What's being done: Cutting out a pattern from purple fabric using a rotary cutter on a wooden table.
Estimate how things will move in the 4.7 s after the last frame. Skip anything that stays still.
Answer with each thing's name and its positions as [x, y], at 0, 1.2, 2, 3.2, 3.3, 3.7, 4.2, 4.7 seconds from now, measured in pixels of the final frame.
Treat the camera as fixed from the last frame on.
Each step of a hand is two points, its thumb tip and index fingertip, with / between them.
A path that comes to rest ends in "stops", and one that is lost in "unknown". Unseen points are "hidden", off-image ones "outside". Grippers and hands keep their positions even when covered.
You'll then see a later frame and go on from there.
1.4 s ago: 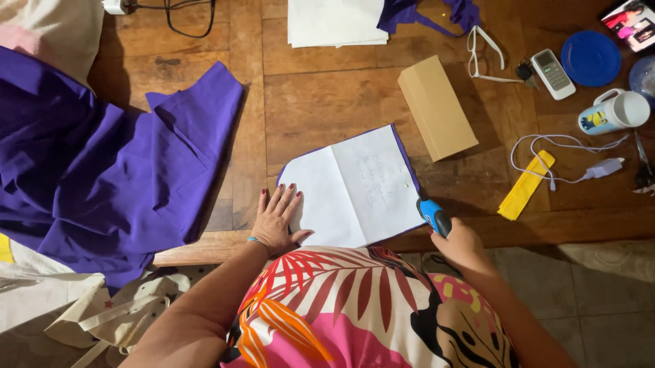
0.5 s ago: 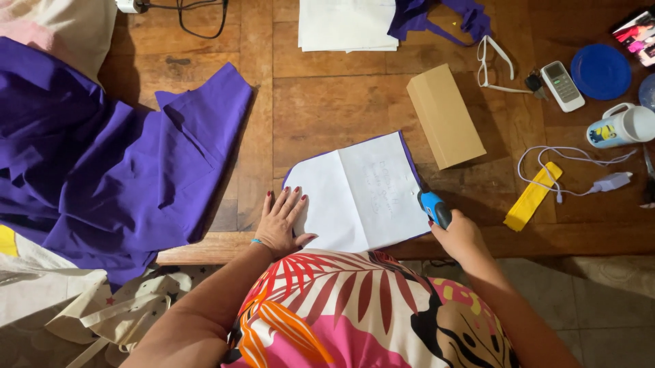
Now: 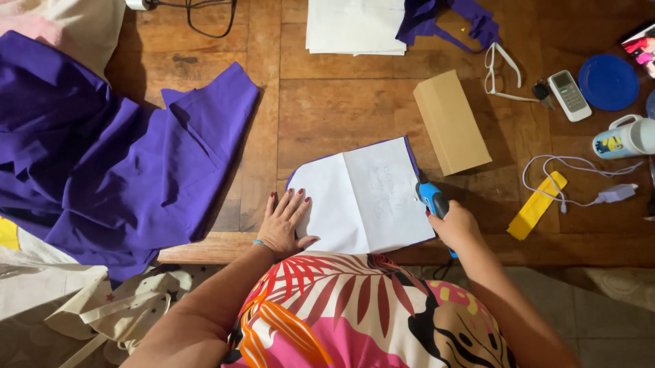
blue electric fabric cutter: [433, 200] [410, 164] [460, 109] outside stops
white paper pattern: [359, 200] [355, 198] [355, 198] [369, 206] stops
rounded purple fabric piece: [411, 156] hidden hidden [391, 253] [400, 250] [406, 252] hidden hidden
brown cardboard box: [451, 123] [451, 123] [451, 123] [451, 123] [451, 123] [451, 123] [452, 119] [480, 120]
left hand: [318, 241]/[310, 199] [316, 241]/[308, 200] [315, 242]/[307, 200] [312, 230]/[302, 195] [312, 230]/[301, 195] [312, 232]/[301, 197] [314, 227]/[302, 195] [351, 175]/[334, 153]
right hand: [431, 219]/[445, 213] [419, 185]/[431, 180] [450, 130]/[469, 125] [432, 228]/[436, 216] [437, 221]/[438, 218] [439, 165]/[435, 164] [424, 136]/[437, 141] [452, 179]/[457, 163]

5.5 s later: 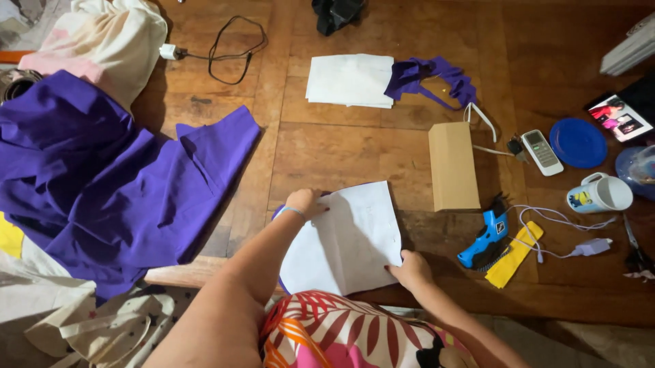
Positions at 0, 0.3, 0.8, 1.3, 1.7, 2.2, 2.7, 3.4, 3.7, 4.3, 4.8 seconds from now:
white paper pattern: [342, 239] [357, 230] [459, 186] [448, 186] [431, 184] stops
rounded purple fabric piece: [279, 212] [304, 275] hidden hidden hidden hidden hidden hidden hidden hidden hidden
large purple fabric: [118, 184] [118, 184] [118, 184] [118, 184] [115, 186] [98, 188] [158, 197] [177, 207] [158, 208] [162, 209] [159, 200]
left hand: [325, 208]/[321, 197] [327, 207]/[322, 199] [404, 208]/[399, 189] [251, 219]/[252, 203] [194, 222]/[173, 193] [255, 215]/[257, 217] [308, 263]/[311, 244] [259, 291]/[260, 262] [256, 299]/[255, 273] [252, 229]/[245, 233] [220, 204]/[215, 203]
right hand: [391, 269]/[399, 262] [418, 231]/[427, 218] [515, 141]/[532, 115] [398, 240]/[388, 221] [408, 215]/[405, 202] [350, 223]/[346, 215] [332, 212]/[340, 211] [419, 190]/[424, 186] [302, 189]/[305, 171] [318, 203]/[314, 200] [318, 184]/[327, 188]

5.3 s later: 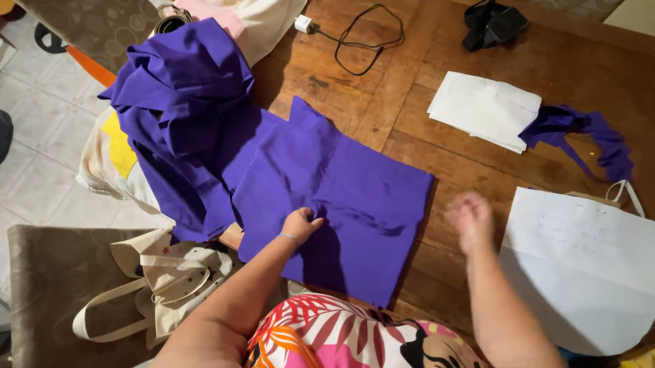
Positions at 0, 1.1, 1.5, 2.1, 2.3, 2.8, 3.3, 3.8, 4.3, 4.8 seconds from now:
large purple fabric: [266, 169] [282, 179] [286, 176] [279, 171] [277, 166] [281, 167] [282, 174] [277, 173] [281, 172] [270, 169]
left hand: [323, 219]/[314, 215] [364, 236]/[355, 233] [353, 248]/[338, 254] [386, 166]/[366, 155] [386, 163]/[381, 157] [346, 236]/[335, 232] [335, 257]/[328, 258] [331, 271]/[325, 269] [330, 277]/[321, 275] [355, 245]/[356, 224]
right hand: [463, 204]/[464, 196] [457, 240]/[465, 247] [431, 314]/[450, 336] [433, 318]/[437, 325] [433, 320]/[439, 326] [432, 313]/[444, 333] [438, 320]/[437, 329] [441, 327]/[439, 333] [446, 332]/[444, 339] [449, 277]/[440, 263]

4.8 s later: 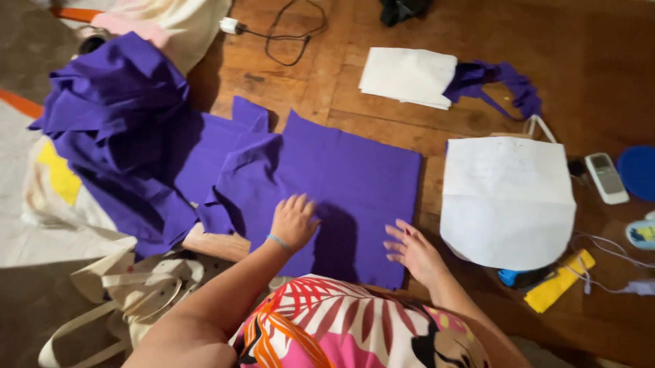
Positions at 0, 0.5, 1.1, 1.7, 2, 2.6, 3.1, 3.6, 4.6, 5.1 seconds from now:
white paper pattern: [508, 201] [500, 204] [509, 199] [493, 199] [490, 200] [486, 199] [462, 258] outside [361, 213] [357, 210]
rounded purple fabric piece: [457, 259] [456, 261] [483, 265] [543, 260] [532, 265] [463, 263] [443, 179] [331, 330] [421, 210] hidden
left hand: [317, 223]/[314, 203] [342, 226]/[342, 195] [344, 228]/[344, 195] [341, 227]/[343, 197] [341, 227]/[344, 196] [337, 226]/[340, 197] [380, 231]/[366, 203] [303, 268]/[312, 254] [328, 195]/[322, 192] [318, 195]/[313, 190]
right hand: [403, 232]/[395, 223] [553, 202]/[578, 197] [552, 193]/[564, 197] [533, 200]/[546, 217] [525, 193]/[537, 207] [524, 193]/[548, 197] [451, 232]/[443, 203] [441, 349]/[390, 332] [401, 206]/[420, 199] [403, 185]/[416, 174]

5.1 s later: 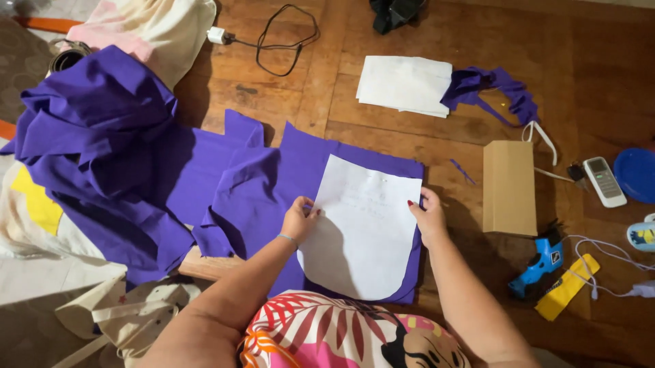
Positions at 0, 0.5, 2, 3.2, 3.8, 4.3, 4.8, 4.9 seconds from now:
white paper pattern: [361, 227] [364, 228] [361, 236] [360, 252] [345, 252] [323, 232] [317, 214] [313, 208]
rounded purple fabric piece: hidden hidden hidden [393, 212] [380, 211] [410, 155] [313, 81] [302, 50]
left hand: [319, 213]/[313, 207] [327, 216]/[320, 208] [365, 192]/[366, 189] [369, 208]/[375, 214] [311, 201]/[314, 198] [275, 210]/[274, 213] [277, 205]/[275, 208] [277, 205]/[274, 211]
right hand: [409, 200]/[420, 187] [403, 202]/[411, 190] [417, 192]/[418, 191] [393, 225]/[398, 203] [380, 219]/[385, 204] [424, 145]/[425, 133] [316, 22]/[317, 13] [319, 9]/outside

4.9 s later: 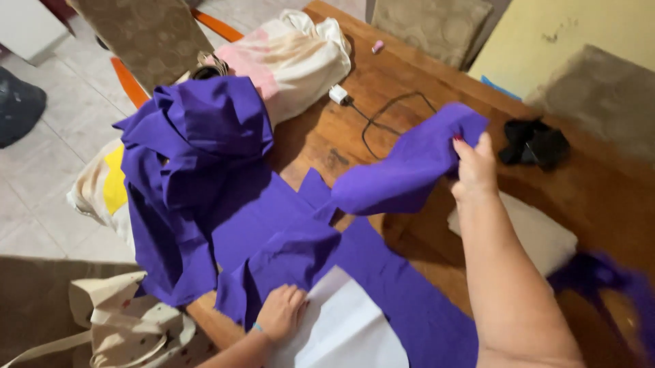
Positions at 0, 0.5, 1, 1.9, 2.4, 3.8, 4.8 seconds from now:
white paper pattern: [343, 327] [340, 319] [341, 351] [439, 359] outside outside outside
rounded purple fabric piece: [414, 164] [394, 160] stops
large purple fabric: [261, 225] [261, 225] [261, 225] [261, 225] [261, 225] [261, 225] [263, 238]
left hand: [308, 300]/[302, 306] [308, 297]/[304, 297] [306, 300]/[304, 296] [371, 309]/[382, 306] [341, 301]/[363, 323] [342, 347]/[333, 339] outside
right hand: [454, 137]/[466, 125] [431, 185]/[457, 175] [388, 349]/[390, 329] outside outside outside outside

